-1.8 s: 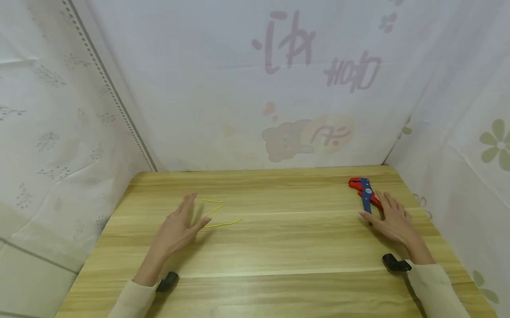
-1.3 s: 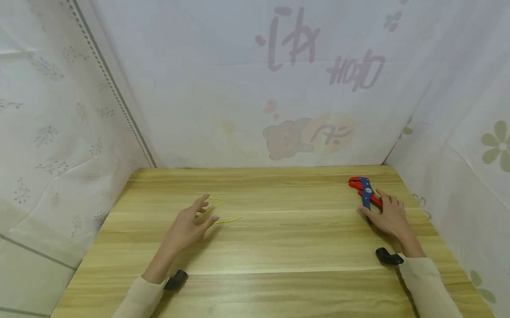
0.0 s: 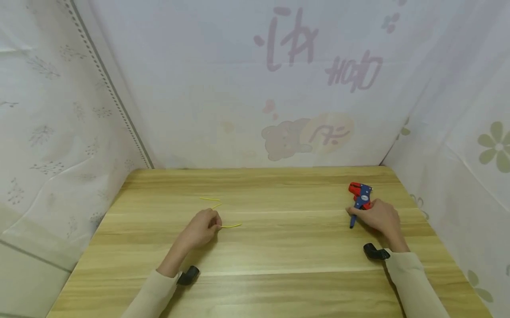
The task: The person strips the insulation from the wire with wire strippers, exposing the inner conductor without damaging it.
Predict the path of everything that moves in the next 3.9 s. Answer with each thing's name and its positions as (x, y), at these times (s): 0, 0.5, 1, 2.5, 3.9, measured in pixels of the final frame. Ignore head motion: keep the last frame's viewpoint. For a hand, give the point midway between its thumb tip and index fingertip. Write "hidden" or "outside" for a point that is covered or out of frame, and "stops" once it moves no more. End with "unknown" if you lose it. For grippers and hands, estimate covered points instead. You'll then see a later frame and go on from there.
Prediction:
red and blue wire stripper: (363, 200) (368, 197) (361, 201) (334, 201) (308, 208)
short yellow wire: (221, 227) (220, 228) (221, 224) (226, 213) (239, 205)
left hand: (214, 229) (211, 230) (213, 227) (220, 217) (234, 209)
right hand: (356, 213) (355, 210) (343, 211) (320, 211) (295, 218)

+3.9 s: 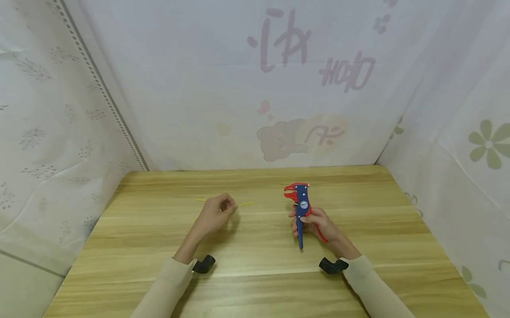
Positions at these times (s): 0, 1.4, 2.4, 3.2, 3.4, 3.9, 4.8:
red and blue wire stripper: (304, 208) (287, 214) stops
short yellow wire: (235, 206) (254, 201) stops
left hand: (230, 210) (245, 207) (246, 207) stops
right hand: (291, 218) (274, 226) (273, 228) stops

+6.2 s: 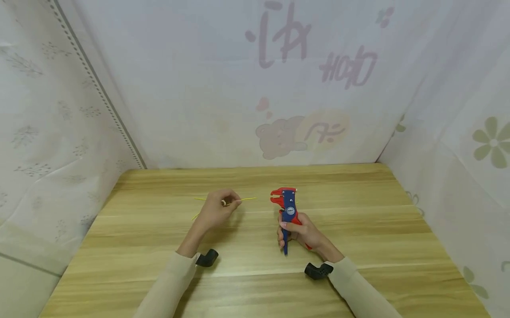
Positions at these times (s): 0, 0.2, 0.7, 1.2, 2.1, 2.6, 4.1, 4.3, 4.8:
red and blue wire stripper: (290, 213) (293, 211) (297, 209) (302, 206) (307, 204) stops
short yellow wire: (237, 200) (233, 202) (222, 199) (211, 195) (200, 188) (199, 192) stops
left hand: (235, 204) (230, 204) (219, 202) (208, 198) (195, 189) (195, 194) (196, 203) (195, 203) (198, 200)
right hand: (275, 226) (277, 224) (281, 220) (286, 216) (292, 214) stops

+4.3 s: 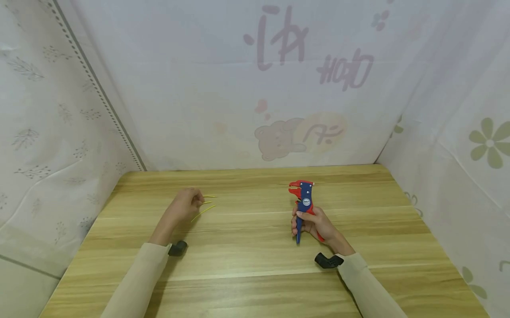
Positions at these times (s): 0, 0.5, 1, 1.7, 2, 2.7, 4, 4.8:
red and blue wire stripper: (306, 205) (306, 205) (306, 205) (306, 205) (306, 205) (301, 208) (290, 215) (287, 216)
short yellow wire: (201, 202) (202, 202) (204, 205) (210, 204) (216, 204) (226, 203) (243, 201) (257, 203)
left hand: (194, 205) (198, 202) (201, 208) (208, 207) (212, 207) (222, 206) (240, 204) (246, 207)
right hand: (291, 215) (290, 215) (290, 215) (290, 216) (290, 216) (286, 219) (276, 227) (273, 230)

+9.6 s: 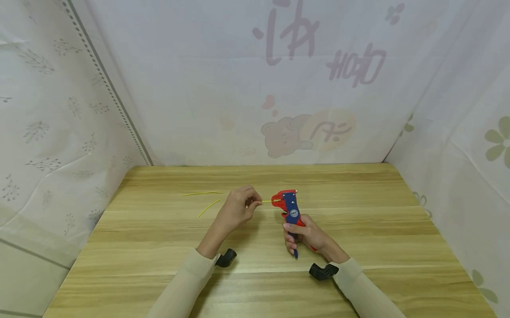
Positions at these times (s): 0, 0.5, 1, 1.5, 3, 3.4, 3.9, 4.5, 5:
red and blue wire stripper: (294, 216) (294, 213) (297, 212) (302, 209) (319, 201) (323, 199) stops
short yellow wire: (263, 201) (263, 202) (252, 201) (245, 200) (205, 198) (199, 197) hidden hidden hidden
left hand: (256, 205) (255, 207) (250, 206) (242, 204) (201, 202) (194, 202) (192, 205) (200, 211) (202, 214)
right hand: (282, 231) (282, 228) (283, 225) (288, 220) (303, 211) (308, 209) stops

